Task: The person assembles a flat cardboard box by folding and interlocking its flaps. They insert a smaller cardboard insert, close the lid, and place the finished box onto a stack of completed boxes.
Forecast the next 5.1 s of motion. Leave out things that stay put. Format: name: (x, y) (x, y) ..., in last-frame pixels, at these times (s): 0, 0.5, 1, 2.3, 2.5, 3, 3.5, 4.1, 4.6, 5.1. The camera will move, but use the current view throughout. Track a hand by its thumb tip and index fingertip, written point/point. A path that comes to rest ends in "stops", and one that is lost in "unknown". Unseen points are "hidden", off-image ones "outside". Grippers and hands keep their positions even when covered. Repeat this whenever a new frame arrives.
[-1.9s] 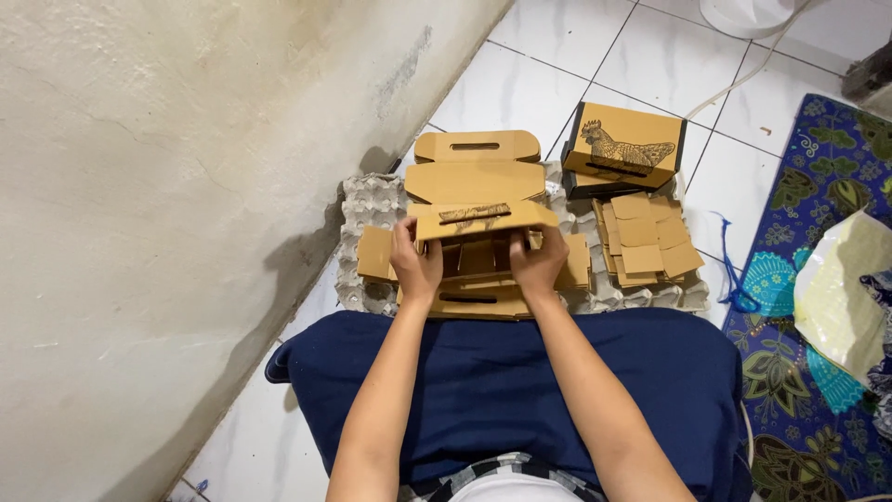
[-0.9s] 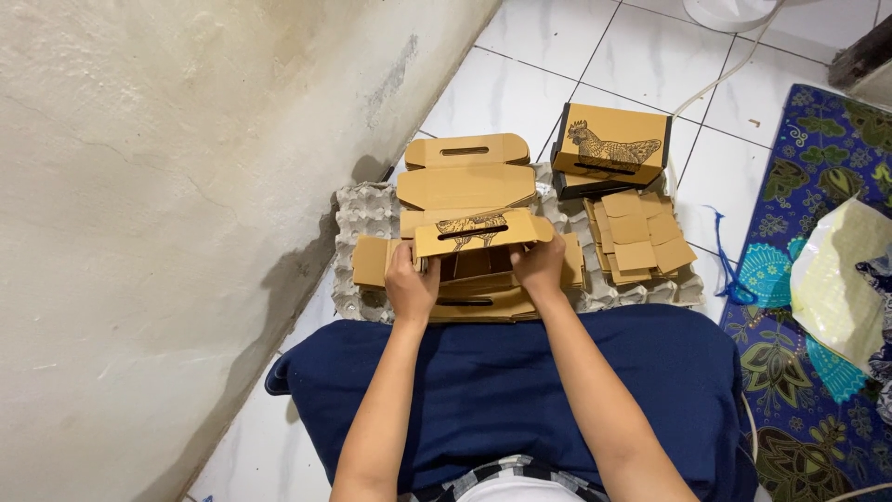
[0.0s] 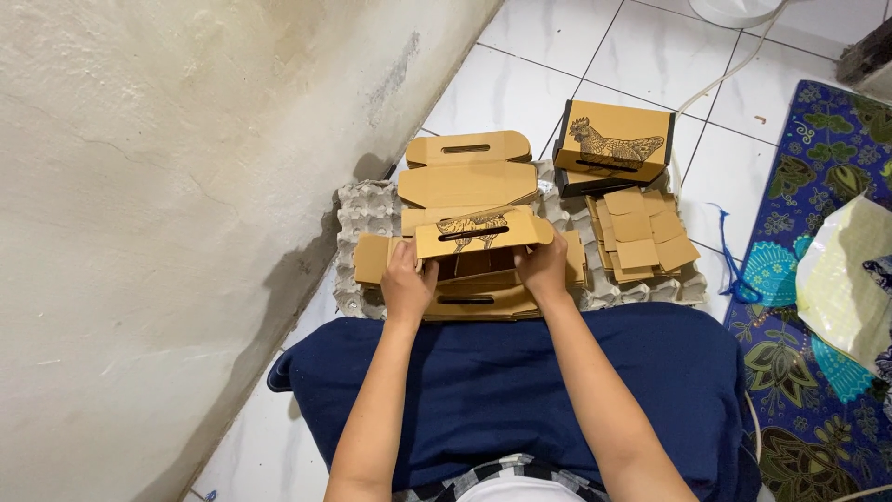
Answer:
left hand: (432, 263)/(423, 242) (433, 267)/(418, 230) (429, 268)/(426, 220) (428, 260)/(426, 224) (436, 263)/(409, 222) (424, 267)/(402, 251) (431, 269)/(423, 271) (422, 262)/(421, 263) (423, 256)/(415, 243) (430, 261)/(414, 243)
right hand: (516, 232)/(520, 221) (517, 235)/(518, 220) (519, 238)/(520, 214) (521, 234)/(520, 230) (526, 239)/(525, 234) (526, 247)/(524, 239) (514, 240)/(511, 235) (514, 237)/(509, 230) (516, 241)/(510, 228) (507, 246)/(511, 228)

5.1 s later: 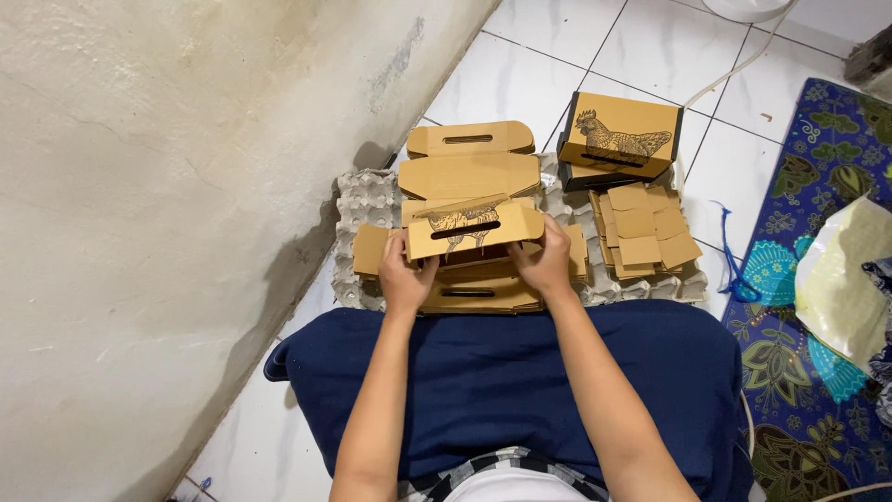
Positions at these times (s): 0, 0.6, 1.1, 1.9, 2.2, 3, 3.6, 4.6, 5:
left hand: (434, 249)/(417, 231) (393, 297)/(414, 221) (414, 290)/(431, 250) (436, 318)/(431, 252) (427, 311)/(430, 254) (446, 281)/(424, 229) (467, 255)/(432, 219) stops
right hand: (512, 236)/(517, 217) (549, 277)/(513, 212) (526, 276)/(498, 241) (503, 291)/(499, 244) (510, 302)/(499, 244) (509, 252)/(506, 213) (501, 218)/(511, 201) (521, 214)/(513, 197) (433, 231)/(408, 210)

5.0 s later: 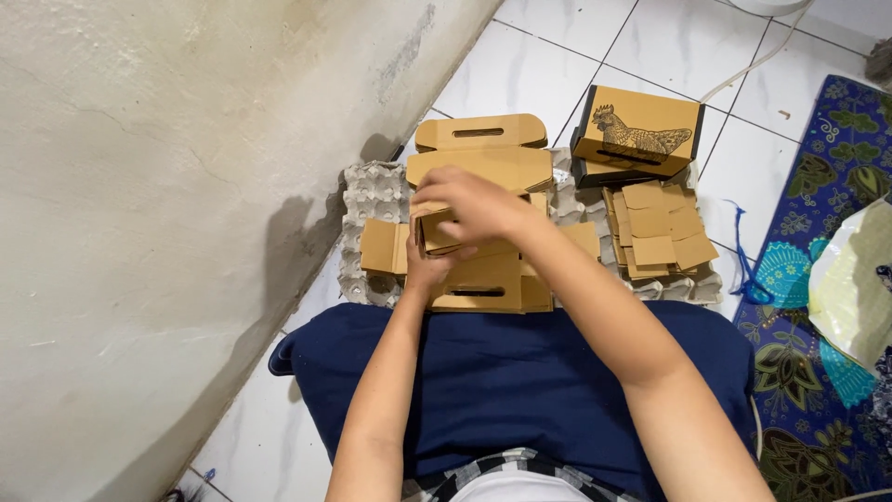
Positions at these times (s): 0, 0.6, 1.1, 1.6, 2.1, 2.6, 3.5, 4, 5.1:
brown cardboard box with chicken print: (470, 227) (472, 227) (473, 227) (469, 228) (475, 235) (480, 239) (481, 238) (479, 238) (482, 249)
left hand: (480, 248)/(440, 212) (475, 257)/(435, 211) (473, 257)/(440, 219) (473, 257)/(435, 217) (455, 234)/(416, 201) (448, 245)/(423, 205) (449, 239)/(433, 219) (446, 240)/(430, 225) (465, 260)/(429, 260)
right hand: (441, 225)/(416, 204) (416, 220)/(412, 235) (418, 225)/(413, 239) (466, 238)/(479, 163) (509, 243)/(531, 180) (512, 247)/(534, 185) (510, 239)/(523, 199) (506, 243)/(516, 211) (510, 258)/(527, 248)

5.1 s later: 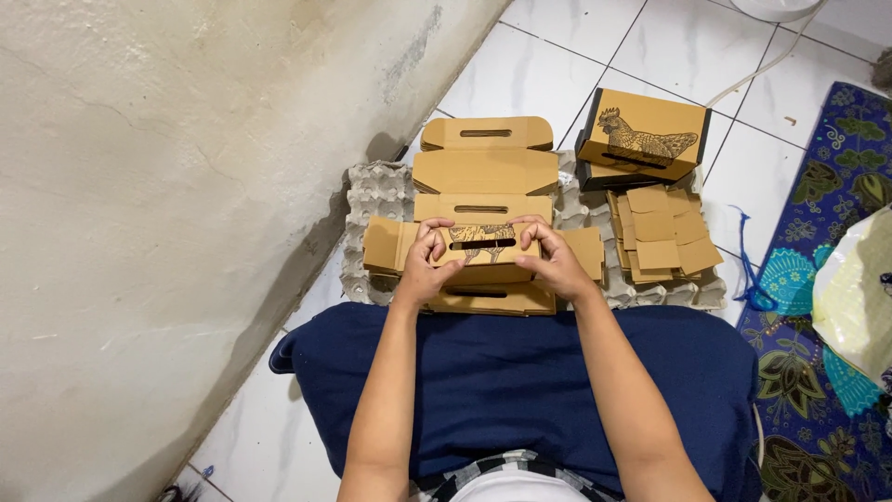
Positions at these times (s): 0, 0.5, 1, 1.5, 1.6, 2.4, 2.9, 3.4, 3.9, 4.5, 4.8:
brown cardboard box with chicken print: (484, 250) (483, 255) (493, 248) (501, 232) (504, 231) (507, 233) (507, 232) (507, 230) (507, 231) (500, 217) (517, 214)
left hand: (466, 260)/(430, 260) (463, 266)/(424, 267) (442, 273)/(434, 213) (486, 269)/(461, 226) (481, 269)/(464, 227) (491, 272)/(466, 228) (487, 272)/(463, 234) (474, 259)/(465, 228) (496, 267)/(467, 226) (481, 248)/(434, 205) (467, 248)/(444, 206)
right hand: (511, 259)/(529, 250) (512, 266)/(543, 253) (545, 262)/(553, 229) (463, 248)/(473, 197) (431, 278)/(443, 214) (472, 248)/(520, 190) (457, 275)/(483, 211) (441, 286)/(479, 214) (502, 254)/(535, 193) (524, 253)/(549, 193) (526, 242)/(559, 163)

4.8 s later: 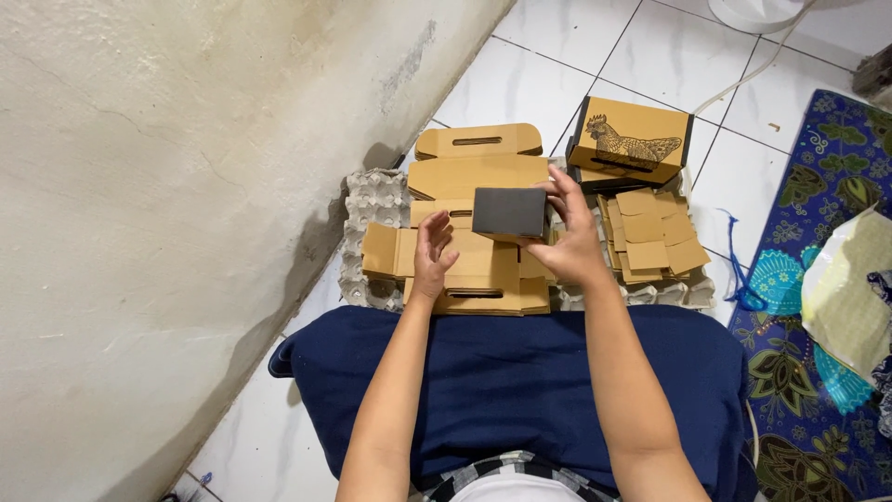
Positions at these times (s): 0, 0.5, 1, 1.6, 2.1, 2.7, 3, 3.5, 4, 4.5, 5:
brown cardboard box with chicken print: (510, 216) (497, 229) (453, 228) (491, 217) (467, 225) (449, 215) (465, 211) (484, 219) (482, 224) (497, 221) (560, 203)
left hand: (463, 251)/(440, 211) (525, 251)/(480, 202) (435, 232)/(410, 209) (440, 225)/(415, 202) (452, 219)/(452, 200) (393, 206)/(412, 202) (405, 214)/(397, 203) (432, 218)/(435, 233) (393, 213)/(421, 208) (461, 261)/(441, 202) (478, 222)/(474, 205)
right hand: (519, 244)/(549, 166) (498, 254)/(513, 186) (476, 250)/(483, 198) (496, 239)/(519, 193) (474, 253)/(501, 191) (486, 254)/(494, 203) (503, 246)/(523, 183) (532, 212)/(553, 183) (517, 246)/(533, 195) (559, 214)/(554, 183) (604, 200)/(610, 197)

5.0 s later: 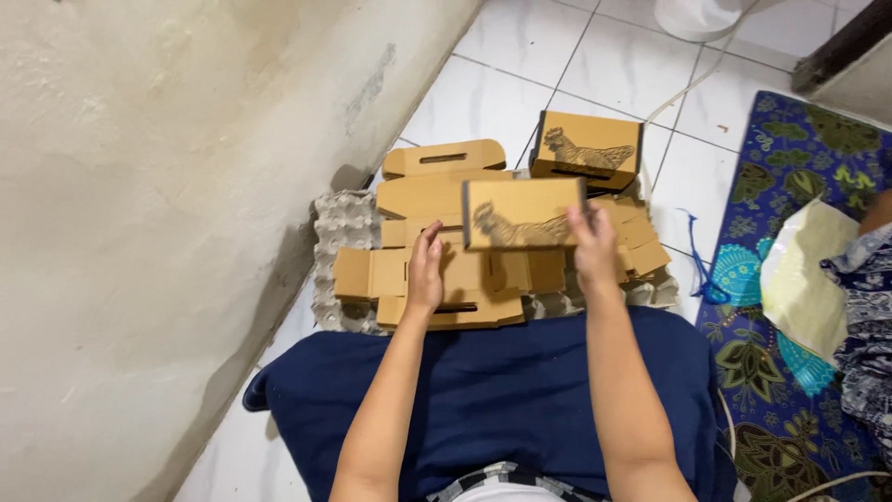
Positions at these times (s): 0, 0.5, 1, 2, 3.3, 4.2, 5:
brown cardboard box with chicken print: (524, 213) (589, 129) (601, 133) (597, 120) stops
stack of flat cardboard box blanks: (445, 231) (445, 231) (445, 231) (444, 232) (414, 219) stops
left hand: (444, 239)/(440, 221) (531, 160)/(521, 153) (546, 155)/(538, 160) (403, 232)/(373, 221) (431, 247)/(415, 220) (415, 257)/(391, 225) (417, 316)/(416, 258)
right hand: (562, 209)/(568, 206) (641, 115)/(657, 125) (670, 127)/(661, 149) (486, 243)/(518, 237) (416, 253)/(423, 224) (399, 297)/(409, 252) (479, 309)/(463, 258)

